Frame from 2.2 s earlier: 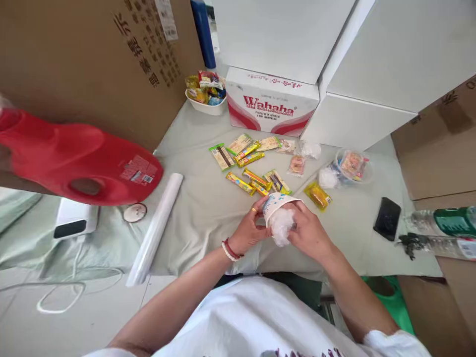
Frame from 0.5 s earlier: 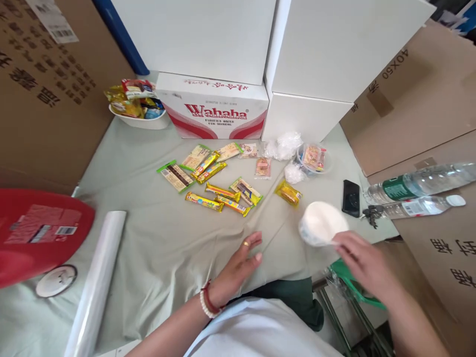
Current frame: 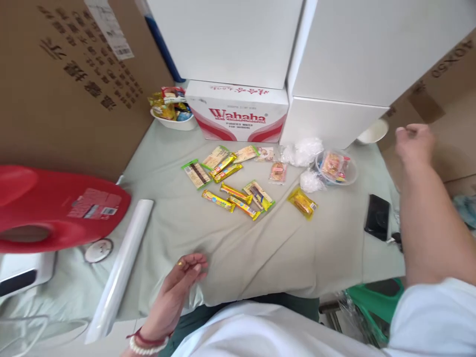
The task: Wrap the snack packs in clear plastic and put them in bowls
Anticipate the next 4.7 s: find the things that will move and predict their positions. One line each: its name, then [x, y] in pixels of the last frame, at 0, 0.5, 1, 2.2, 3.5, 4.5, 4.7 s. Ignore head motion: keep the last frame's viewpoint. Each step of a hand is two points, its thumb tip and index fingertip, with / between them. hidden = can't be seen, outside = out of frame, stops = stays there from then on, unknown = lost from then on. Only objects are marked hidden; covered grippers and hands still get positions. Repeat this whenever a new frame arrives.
white bowl of assorted snacks: [173, 110] [173, 110] [175, 121] [192, 171] stops
clear plastic wrap sheet: [311, 180] [311, 180] [311, 180] [327, 212] [323, 247] [262, 250] [261, 242]
left hand: [202, 261]/[205, 257] [188, 140]/[188, 133] [186, 137]/[186, 136] [168, 335]/[176, 325] [283, 187]/[278, 179] [228, 257]/[223, 252] [217, 251]/[214, 248]

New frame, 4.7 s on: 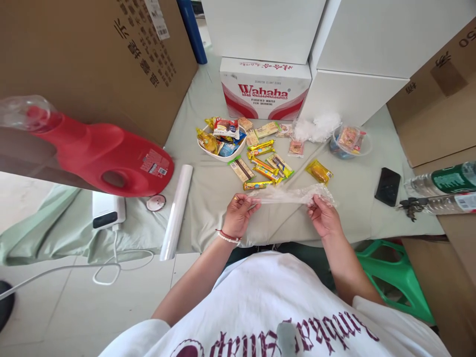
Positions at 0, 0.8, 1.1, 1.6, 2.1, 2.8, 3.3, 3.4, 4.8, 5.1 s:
clear plastic wrap sheet: [285, 196] [271, 205] [271, 208] [274, 208] [275, 212] [274, 216] [272, 215] [275, 214] [270, 217] [270, 217]
left hand: [253, 198]/[247, 200] [240, 200]/[232, 200] [238, 193]/[228, 194] [254, 195]/[255, 199] [248, 204]/[242, 207] [252, 217]/[265, 216] [254, 215]/[257, 212] [261, 211]/[263, 198] [249, 214]/[249, 197] [248, 214]/[249, 197]
right hand: [313, 195]/[316, 197] [289, 195]/[292, 193] [292, 192]/[297, 195] [292, 196]/[295, 198] [298, 194]/[301, 196] [296, 199]/[295, 199] [289, 203]/[290, 202] [289, 204]/[291, 204] [270, 154]/[265, 151] [243, 119]/[253, 115]

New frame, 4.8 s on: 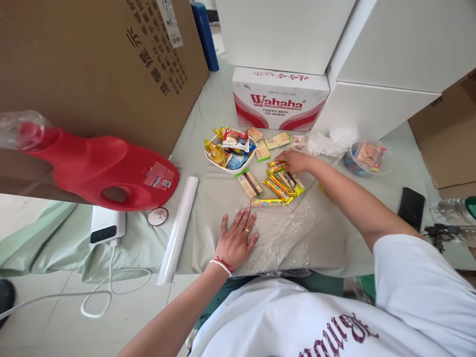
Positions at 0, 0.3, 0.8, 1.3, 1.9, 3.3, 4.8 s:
pale orange snack pack: [255, 135] [255, 134] [298, 146] [320, 212] stops
green-edged cracker pack: [293, 181] [293, 181] [293, 181] [293, 181] [311, 164] [336, 210] [292, 239]
green-edged cracker pack: [262, 150] [262, 150] [262, 150] [262, 150] [262, 150] [336, 209] [292, 238]
left hand: [255, 234]/[256, 215] [255, 234]/[256, 214] [255, 234]/[256, 215] [256, 233]/[254, 213] [256, 234]/[253, 213] [257, 237]/[255, 217] [249, 243]/[245, 221]
right hand: [280, 167]/[274, 163] [253, 130]/[263, 125] [298, 152]/[301, 143] [310, 182]/[310, 181] [306, 166]/[307, 165] [335, 214]/[339, 208] [301, 251]/[294, 232]

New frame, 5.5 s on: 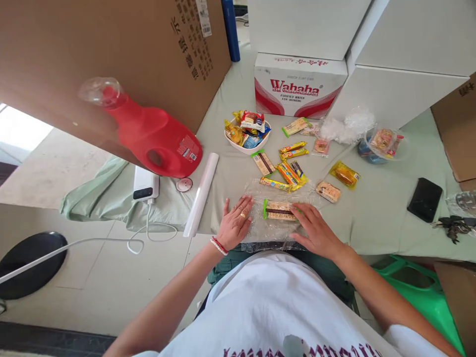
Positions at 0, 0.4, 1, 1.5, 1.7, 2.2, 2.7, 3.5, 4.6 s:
clear plastic wrap sheet: [278, 213] [278, 213] [273, 209] [281, 210] [276, 206] [284, 209] [287, 206] [278, 202] [399, 140]
green-edged cracker pack: [280, 211] [282, 211] [282, 211] [283, 209] [277, 206] [281, 207] [284, 204] [276, 200] [398, 140]
green-edged cracker pack: [280, 211] [282, 211] [282, 211] [283, 209] [278, 206] [281, 207] [283, 204] [275, 200] [398, 140]
left hand: [247, 218]/[255, 200] [249, 237]/[257, 228] [235, 206]/[240, 199] [271, 220]/[281, 209] [267, 218]/[277, 219] [270, 188]/[256, 173] [282, 214]/[285, 210] [274, 225]/[285, 212] [251, 216]/[256, 208]
right hand: [291, 236]/[289, 210] [317, 239]/[307, 236] [297, 188]/[291, 184] [283, 195]/[279, 196] [279, 219]/[270, 216] [276, 221]/[265, 215] [281, 223]/[273, 222] [283, 210]/[279, 208] [415, 121]/[398, 131]

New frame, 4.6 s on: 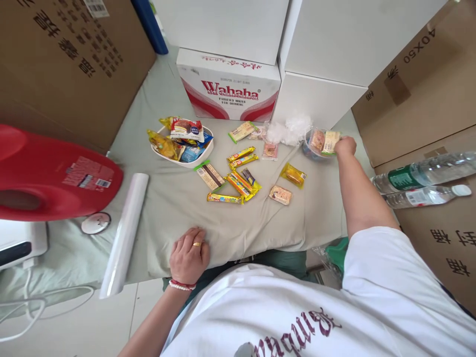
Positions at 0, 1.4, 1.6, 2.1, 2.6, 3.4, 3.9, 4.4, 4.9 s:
clear plastic wrap sheet: hidden [243, 243] [231, 234] [237, 234] [207, 235] [226, 250] [232, 246] [230, 247] [233, 242]
small crumpled plastic piece: hidden hidden hidden [256, 223] [282, 194] [265, 146] stops
left hand: [203, 242]/[208, 231] [247, 236]/[242, 222] [237, 225]/[232, 221] [244, 230]/[238, 224] [213, 222]/[210, 225] [230, 241]/[227, 231] [223, 224]/[231, 223] [218, 220]/[220, 226] [210, 238]/[202, 231]
right hand: [338, 126]/[329, 134] [268, 209]/[268, 207] [263, 212]/[264, 205] [249, 230]/[251, 220] [280, 191]/[278, 181] [242, 221]/[244, 222] [251, 221]/[255, 219] [255, 217]/[259, 217] [275, 211]/[269, 206]

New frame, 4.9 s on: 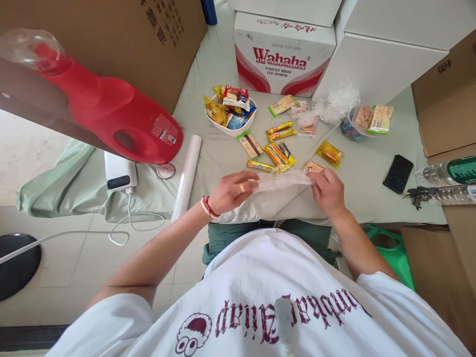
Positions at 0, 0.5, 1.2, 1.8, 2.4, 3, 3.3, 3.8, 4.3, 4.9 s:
green-edged cracker pack with dark stripe: [250, 144] [250, 144] [250, 144] [250, 144] [250, 144] [250, 144] [250, 144] [247, 141] [276, 95] [283, 79]
green-edged cracker pack: [282, 105] [282, 105] [282, 105] [282, 105] [282, 105] [282, 105] [282, 105] [282, 105] [276, 104] [282, 83]
left hand: [254, 190]/[248, 184] [256, 190]/[250, 199] [255, 212]/[265, 207] [244, 204]/[260, 197] [265, 189]/[267, 181] [267, 197]/[263, 179] [259, 196]/[260, 182] [257, 195]/[257, 177] stops
right hand: [310, 180]/[303, 176] [302, 227]/[290, 219] [294, 170]/[294, 171] [267, 222]/[260, 213] [255, 228]/[249, 220] [287, 219]/[276, 207] [301, 221]/[293, 211] [247, 149]/[257, 140] [278, 106]/[282, 93] [284, 86]/[293, 85]

